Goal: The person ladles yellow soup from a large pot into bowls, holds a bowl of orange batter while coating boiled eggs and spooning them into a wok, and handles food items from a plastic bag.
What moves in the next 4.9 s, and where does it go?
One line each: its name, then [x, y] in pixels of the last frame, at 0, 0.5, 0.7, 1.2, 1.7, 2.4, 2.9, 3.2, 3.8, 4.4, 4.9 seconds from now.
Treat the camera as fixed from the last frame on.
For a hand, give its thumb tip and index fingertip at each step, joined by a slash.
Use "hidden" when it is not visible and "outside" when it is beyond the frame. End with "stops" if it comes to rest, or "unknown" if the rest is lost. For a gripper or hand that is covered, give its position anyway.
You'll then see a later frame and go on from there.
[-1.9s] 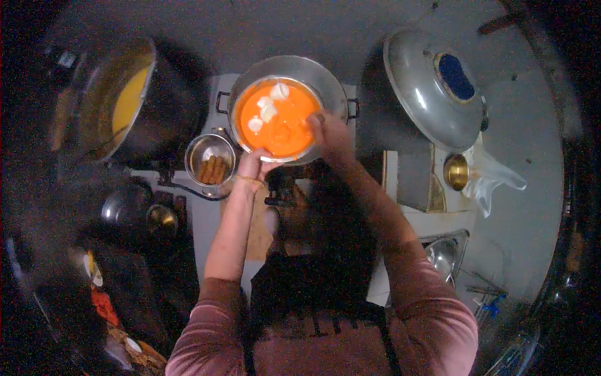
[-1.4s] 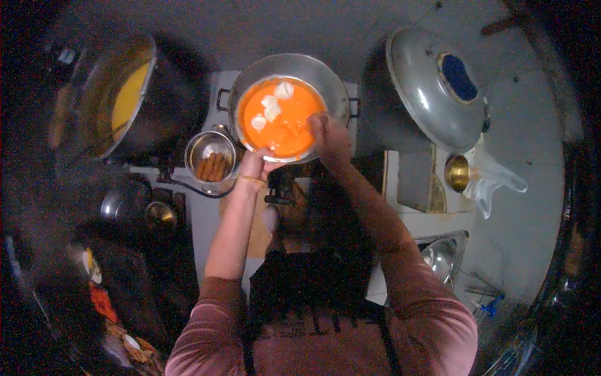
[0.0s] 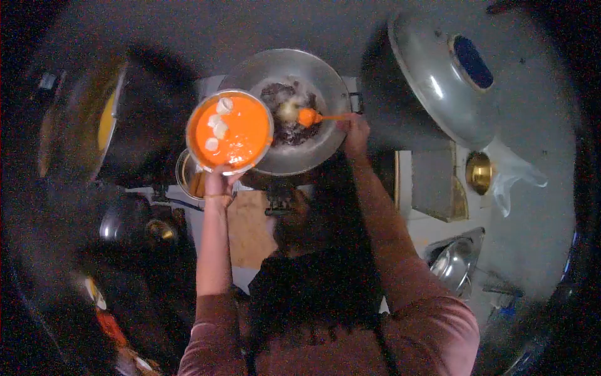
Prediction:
steel bowl of orange batter: [229, 132] [242, 125] [249, 117] [245, 109] [241, 113] [247, 119] [247, 120] [247, 125] stops
batter-coated metal spoon: [328, 118] [317, 100] [278, 104] [277, 106] [270, 110] [284, 113] [256, 150] [256, 139] [257, 112] [267, 131] [262, 143]
batter-coated boiled egg: [307, 118] [295, 115] hidden hidden hidden hidden hidden hidden hidden hidden hidden
batter-coated boiled egg: hidden hidden hidden hidden [241, 139] [247, 138] [242, 153] [238, 156] [229, 164] [239, 160] [234, 164]
boiled egg: [224, 105] [240, 97] [249, 86] [250, 80] [255, 87] [259, 90] [262, 91] stops
boiled egg: [221, 131] [233, 121] [239, 112] [235, 102] [236, 107] [241, 110] stops
boiled egg: [215, 121] [228, 112] [234, 101] [229, 90] [234, 93] [238, 96] stops
boiled egg: [212, 144] [223, 135] [226, 126] [216, 119] stops
left hand: [227, 160]/[228, 150] [236, 159]/[237, 148] [237, 150]/[240, 138] [229, 146]/[238, 134] [225, 149]/[232, 137] [227, 156]/[235, 142] [226, 159]/[233, 144] [226, 161]/[234, 146] stops
right hand: [352, 112]/[345, 112] [327, 103]/[329, 99] [294, 112]/[291, 101] [284, 111]/[283, 107] [282, 98]/[283, 100] [306, 91]/[305, 97] [270, 165]/[270, 163] [240, 155]/[238, 147] [257, 110]/[268, 114] [285, 110]/[286, 114] [264, 147]/[265, 140]

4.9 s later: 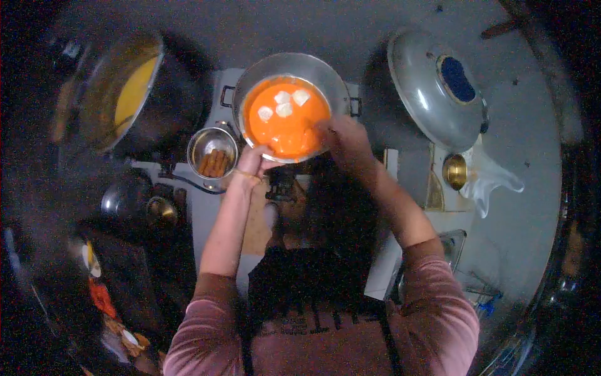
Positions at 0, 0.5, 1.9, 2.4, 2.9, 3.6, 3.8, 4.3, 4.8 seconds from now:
steel bowl of orange batter: [285, 118] [278, 121] [241, 137] [267, 120] [277, 122] [275, 116] [276, 116] [278, 110] [278, 111]
batter-coated metal spoon: [315, 129] [304, 126] [322, 118] [319, 87] [302, 117] [305, 119] [308, 116] [304, 112] [295, 120]
batter-coated boiled egg: [292, 143] [280, 140] [306, 116] [318, 100] hidden hidden hidden hidden hidden
boiled egg: [300, 97] [293, 101] [244, 117] [276, 97] [281, 109] [288, 128] [284, 132] [283, 131] [274, 131]
boiled egg: [285, 110] [279, 113] [237, 131] [264, 113] [276, 114] [282, 109] [282, 107] [285, 102] [284, 103]
boiled egg: [283, 98] [276, 102] [232, 124] [259, 102] [276, 105] [285, 100] [285, 97] [289, 92] [288, 93]
boiled egg: [265, 113] [260, 116] [225, 141] [248, 121] [257, 120] [262, 105] [263, 103] [265, 98] [265, 98]
left hand: [271, 147]/[272, 135] [266, 147]/[266, 137] [238, 160]/[236, 151] [259, 150]/[260, 142] [269, 147]/[269, 139] [265, 144]/[265, 134] [266, 142]/[265, 133] [269, 138]/[271, 128] [269, 137]/[270, 130]
right hand: [317, 131]/[315, 127] [322, 103]/[316, 111] [345, 108]/[340, 111] [335, 93]/[333, 89] [310, 128]/[306, 121] [315, 114]/[312, 112] [315, 116]/[313, 113] [314, 103]/[312, 104] [311, 98]/[310, 104]

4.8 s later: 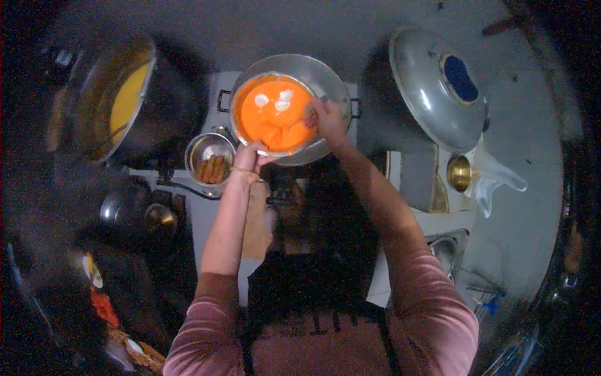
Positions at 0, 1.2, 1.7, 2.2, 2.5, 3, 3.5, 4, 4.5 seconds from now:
steel bowl of orange batter: [275, 114] [221, 128] [247, 115] [269, 120] [262, 121] [256, 117] [253, 115] stops
batter-coated metal spoon: [294, 123] [320, 122] [306, 124] [285, 127] [282, 115] [286, 118] [275, 127] [274, 125] [277, 120]
boiled egg: [271, 135] [300, 120] hidden hidden hidden hidden hidden hidden hidden
boiled egg: [282, 105] [223, 117] [253, 106] hidden hidden hidden [256, 139] [256, 139] [252, 131]
boiled egg: [285, 95] [224, 107] [256, 94] [277, 107] [273, 111] [269, 100] stops
boiled egg: [262, 101] [203, 123] [230, 104] [255, 105] [252, 104] [246, 96] stops
left hand: [265, 142]/[267, 134] [221, 160]/[220, 148] [238, 146]/[240, 135] [253, 149]/[254, 137] [249, 151]/[250, 139] [242, 150]/[245, 140] [239, 149]/[242, 137] [241, 146]/[245, 134] [243, 142]/[244, 132]
right hand: [310, 100]/[309, 106] [335, 111]/[328, 118] [304, 103]/[299, 92] [298, 137]/[290, 127] [288, 110]/[290, 115] [295, 101]/[297, 105] [286, 111]/[288, 111] [284, 106]/[289, 111] [302, 94]/[299, 103]

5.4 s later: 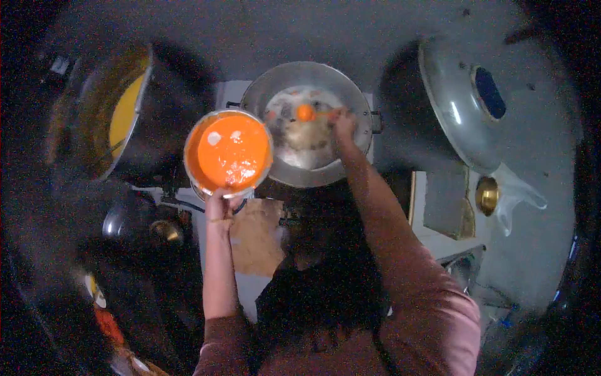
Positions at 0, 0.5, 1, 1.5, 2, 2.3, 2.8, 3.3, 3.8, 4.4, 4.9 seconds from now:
steel bowl of orange batter: [228, 152] [253, 139] [267, 128] [261, 125] [254, 123] [242, 130] [241, 125] [245, 126] [239, 117] [219, 136] [241, 126]
batter-coated metal spoon: [326, 114] [330, 81] [293, 131] [306, 122] [277, 133] [260, 141] [257, 130] [269, 133] [272, 101] [334, 119] [292, 92]
boiled egg: [305, 113] [300, 100] hidden hidden hidden hidden hidden hidden hidden hidden hidden
boiled egg: [236, 135] [264, 122] [265, 134] [266, 154] [249, 147] [220, 169] [227, 160] [237, 144] [237, 114] [316, 116] [302, 124]
boiled egg: [214, 138] [240, 120] [263, 101] [265, 96] [260, 92] [249, 99] [247, 95] [251, 98] [242, 92] [216, 114] [243, 100]
left hand: [226, 186]/[226, 176] [242, 172]/[241, 161] [252, 167]/[256, 154] [244, 166]/[248, 153] [238, 164]/[244, 149] [231, 174]/[236, 158] [229, 166]/[235, 151] [234, 163]/[238, 151] [229, 152]/[232, 142] [216, 168]/[216, 158] [231, 164]/[232, 150]
right hand: [340, 105]/[340, 110] [341, 81]/[338, 82] [308, 148]/[306, 139] [320, 103]/[322, 109] [293, 104]/[295, 107] [284, 126]/[286, 121] [268, 129]/[270, 123] [295, 104]/[289, 113] [307, 77]/[298, 85] [355, 111]/[346, 115] [323, 103]/[317, 97]

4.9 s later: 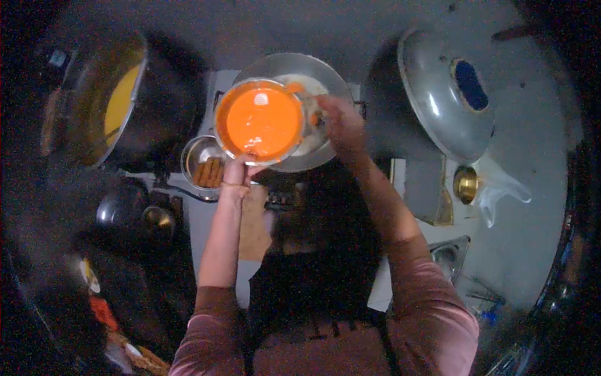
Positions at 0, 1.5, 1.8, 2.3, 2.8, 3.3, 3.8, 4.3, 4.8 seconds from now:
steel bowl of orange batter: [259, 121] [269, 120] [269, 118] [268, 114] [264, 110] [245, 110] [227, 136] [255, 125] [290, 121]
batter-coated metal spoon: [306, 93] [297, 124] [288, 119] [276, 119] [280, 113] [283, 88] [320, 113] [301, 93] [305, 127]
boiled egg: [261, 99] [270, 138] [276, 144] [263, 140] [252, 124] [254, 96] [300, 111] hidden hidden
left hand: [251, 153]/[250, 142] [256, 154]/[256, 139] [255, 152]/[257, 138] [254, 146]/[256, 135] [254, 140]/[255, 131] [239, 137]/[239, 129] [227, 164]/[225, 156] [247, 154]/[247, 144] [277, 151]/[276, 143]
right hand: [331, 102]/[327, 97] [313, 113]/[310, 112] [303, 117]/[301, 113] [284, 117]/[284, 114] [302, 91]/[298, 100] [315, 69]/[305, 75] [333, 103]/[330, 108] [323, 97]/[317, 95] [313, 133]/[309, 129]

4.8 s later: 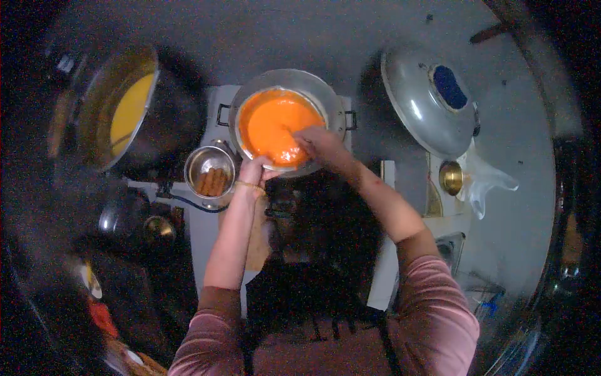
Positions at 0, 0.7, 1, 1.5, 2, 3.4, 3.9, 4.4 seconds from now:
steel bowl of orange batter: [281, 128] [272, 131] [270, 127] [264, 126] [261, 130] [240, 173] [370, 249] [398, 250]
batter-coated metal spoon: [293, 134] [300, 124] [297, 114] [281, 120] [273, 132] [306, 99] [411, 257] [414, 250]
batter-coated boiled egg: hidden [270, 144] [262, 148] [254, 151] [247, 141] [278, 114] hidden hidden
left hand: [268, 156]/[268, 148] [262, 161]/[262, 151] [257, 159]/[258, 147] [253, 157]/[254, 145] [251, 158]/[251, 146] [233, 209]/[231, 201] [344, 272]/[343, 261] [380, 270]/[378, 269]
right hand: [300, 140]/[297, 136] [318, 114]/[317, 115] [314, 113]/[312, 110] [298, 111]/[298, 110] [295, 109]/[292, 115] [328, 97]/[321, 101] [417, 252]/[420, 251] [424, 267]/[424, 260]

